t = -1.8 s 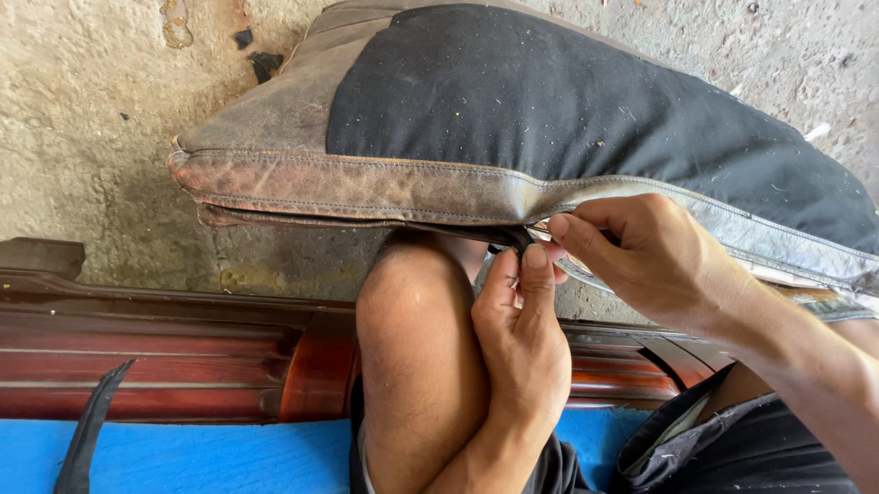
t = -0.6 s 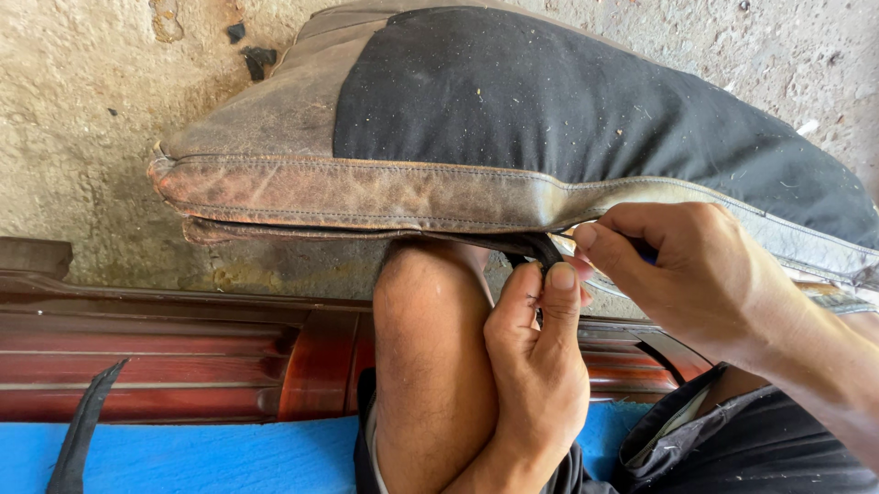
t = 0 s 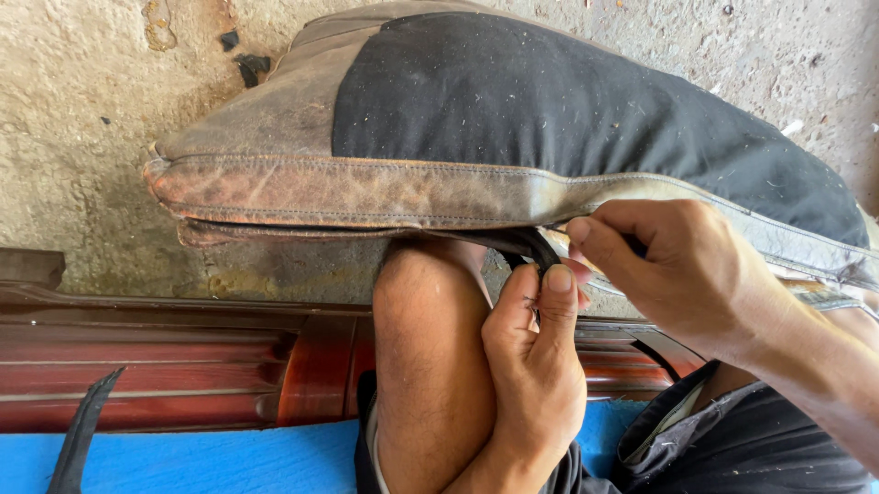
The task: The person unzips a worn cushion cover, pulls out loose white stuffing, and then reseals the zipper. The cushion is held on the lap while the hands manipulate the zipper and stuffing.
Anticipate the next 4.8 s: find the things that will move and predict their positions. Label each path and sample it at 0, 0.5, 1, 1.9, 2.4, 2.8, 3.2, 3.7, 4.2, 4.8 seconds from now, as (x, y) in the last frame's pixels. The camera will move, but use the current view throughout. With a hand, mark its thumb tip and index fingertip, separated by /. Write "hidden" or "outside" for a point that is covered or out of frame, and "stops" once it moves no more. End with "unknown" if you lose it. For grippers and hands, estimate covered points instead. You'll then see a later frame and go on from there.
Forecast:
black zipper strip: (541, 251) (542, 250) (541, 249) (542, 255) (547, 256) (553, 259) (547, 261) (549, 264) (587, 252) (616, 250)
small dark thread snips: (615, 240) (608, 234) (607, 230) (606, 233) (608, 236) (603, 235) (604, 235) (595, 231) (651, 209) hidden
left hand: (564, 273)/(589, 284) (563, 273)/(591, 287) (563, 273)/(591, 289) (566, 282)/(591, 297) (567, 286)/(595, 302) (576, 289)/(602, 306) (569, 294)/(596, 314) (571, 296)/(595, 314) (642, 303)/(651, 305) (693, 284)/(714, 301)
right hand: (571, 230)/(592, 260) (561, 225)/(579, 256) (565, 224)/(587, 262) (560, 223)/(576, 263) (556, 227)/(581, 256) (550, 225)/(579, 250) (560, 230)/(584, 260) (550, 225)/(581, 242) (677, 227)/(651, 207) (631, 263)/(616, 233)

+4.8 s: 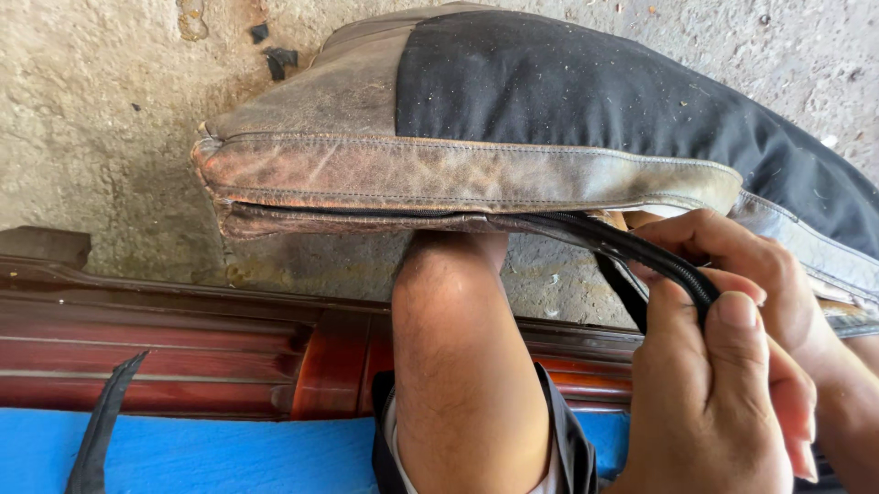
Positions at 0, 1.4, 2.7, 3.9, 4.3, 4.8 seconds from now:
worn brown and black cushion: (536, 140) (542, 146) (543, 145) (550, 150) (551, 147) (572, 148)
black zipper strip: (652, 258) (638, 255) (637, 247) (639, 251) (644, 253) (639, 261)
left hand: (738, 295)/(758, 313) (722, 281)/(735, 293) (726, 279)/(735, 287) (741, 298)/(734, 293) (745, 293)/(739, 286) (735, 307)/(732, 298)
right hand: (661, 272)/(644, 241) (640, 260)/(619, 251) (591, 265)/(607, 247) (587, 266)/(594, 249) (572, 267)/(577, 248) (585, 276)/(588, 260)

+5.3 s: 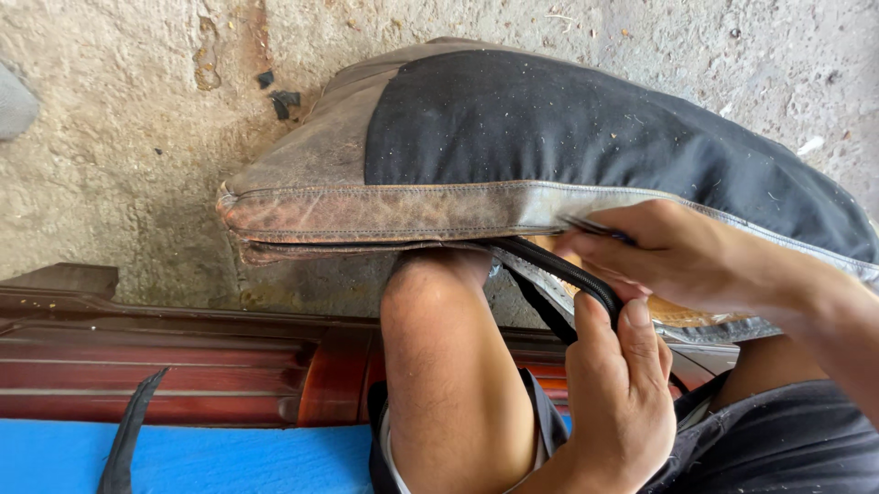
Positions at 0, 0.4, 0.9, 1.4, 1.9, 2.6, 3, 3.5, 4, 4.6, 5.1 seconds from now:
worn brown and black cushion: (543, 167) (549, 170) (560, 171) (545, 162) (549, 168) (536, 155) (531, 164) (551, 168) (536, 169) (515, 159) (514, 159)
black zipper strip: (574, 274) (522, 245) (528, 243) (545, 296) (488, 244) (481, 243) (484, 238) (484, 244) stops
small dark thread snips: (596, 229) (559, 225) (575, 243) (609, 234) (525, 194) (518, 203) (484, 144) (482, 121) (516, 97) (512, 153) (508, 205)
left hand: (643, 301)/(647, 294) (639, 295)/(649, 293) (544, 280)/(553, 249) (483, 232)/(504, 244) (493, 244)/(516, 255) (488, 237)/(513, 241) (491, 243)/(509, 253) (497, 261)/(511, 267) (492, 260)/(510, 259) (499, 256)/(521, 248) (501, 250)/(525, 251)
right hand: (577, 253)/(578, 264) (542, 231)/(560, 239) (564, 251)/(572, 246) (592, 240)/(582, 205) (519, 205)/(524, 187) (499, 201)/(524, 198) (453, 130)/(508, 163) (457, 104)/(496, 138) (486, 93)/(509, 128) (496, 216)/(497, 225) (468, 210)/(509, 226)

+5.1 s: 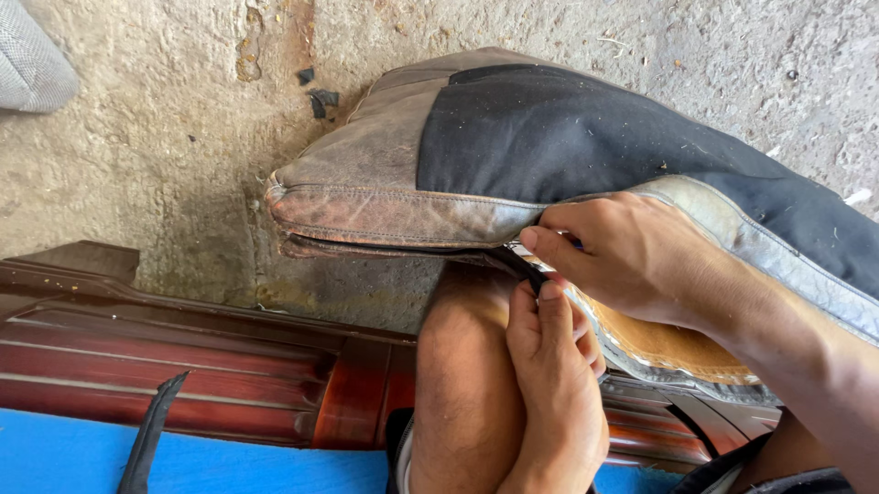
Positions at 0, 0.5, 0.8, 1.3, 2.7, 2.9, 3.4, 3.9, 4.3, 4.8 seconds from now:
worn brown and black cushion: (577, 189) (574, 189) (571, 188) (575, 189) (585, 192) (588, 192) (588, 193) (598, 195) (589, 191) (576, 194)
black zipper strip: (527, 272) (529, 271) (530, 269) (530, 267) (532, 271) (534, 272) (533, 272) (540, 289) (565, 293) (570, 291)
small dark thread snips: (566, 237) (567, 242) (568, 239) (567, 240) (577, 242) (579, 246) (599, 259) (615, 284) (590, 296) hidden
left hand: (552, 283)/(576, 285) (557, 281)/(575, 290) (559, 279)/(578, 289) (560, 279)/(573, 300) (562, 285)/(580, 292) (564, 288)/(581, 297) (561, 285)/(573, 301) (565, 310)/(592, 317) (609, 322)/(632, 333) (619, 310)/(644, 320)
right hand: (524, 239)/(562, 257) (519, 235)/(552, 254) (522, 236)/(556, 250) (520, 235)/(549, 250) (537, 239)/(554, 252) (539, 243)/(555, 254) (566, 249)/(569, 267) (614, 296)/(603, 263) (597, 317)/(583, 282) (589, 318)/(578, 290)

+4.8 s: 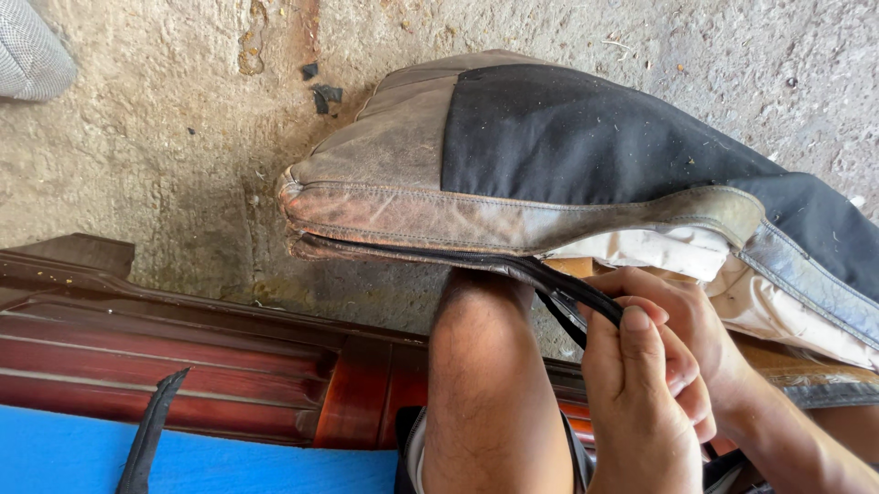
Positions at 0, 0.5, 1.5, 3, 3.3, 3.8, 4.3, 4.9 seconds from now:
worn brown and black cushion: (591, 195) (596, 198) (600, 195) (609, 199) stops
black zipper strip: (584, 294) (575, 297) (596, 293) (590, 300) (585, 298) (555, 295) (564, 296) (572, 298)
small dark thread snips: hidden hidden hidden hidden hidden (640, 268) (596, 243) (587, 246)
left hand: (636, 313)/(661, 324) (628, 318)/(657, 331) (653, 322)/(683, 339) (651, 325)/(682, 328) (649, 322)/(682, 339) (615, 322)/(640, 327) (618, 324)/(649, 337) (630, 326)/(654, 336)
right hand: (601, 322)/(590, 293) (587, 321)/(588, 304) (583, 301)/(589, 281) (571, 315)/(592, 313) (579, 319)/(594, 316) (627, 267)/(603, 269) (556, 249)/(575, 263) (541, 244)/(570, 256)

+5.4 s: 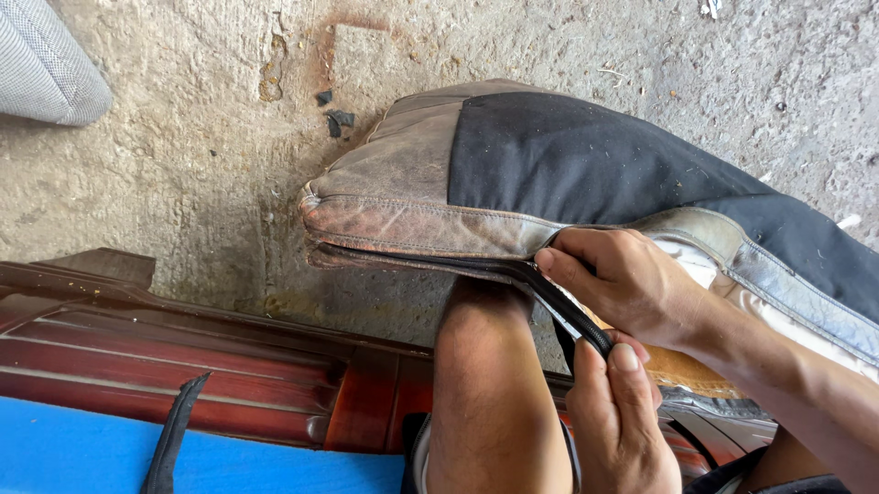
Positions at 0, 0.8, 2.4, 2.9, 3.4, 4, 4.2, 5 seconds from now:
worn brown and black cushion: (597, 213) (599, 215) outside outside outside outside outside outside
black zipper strip: (574, 316) (586, 329) outside outside outside outside outside outside
small dark thread snips: (577, 261) hidden outside outside outside outside outside outside
left hand: (624, 342)/(644, 352) (647, 374)/(663, 381) outside outside outside outside outside outside
right hand: (544, 260)/(559, 272) (550, 257)/(572, 285) outside unknown

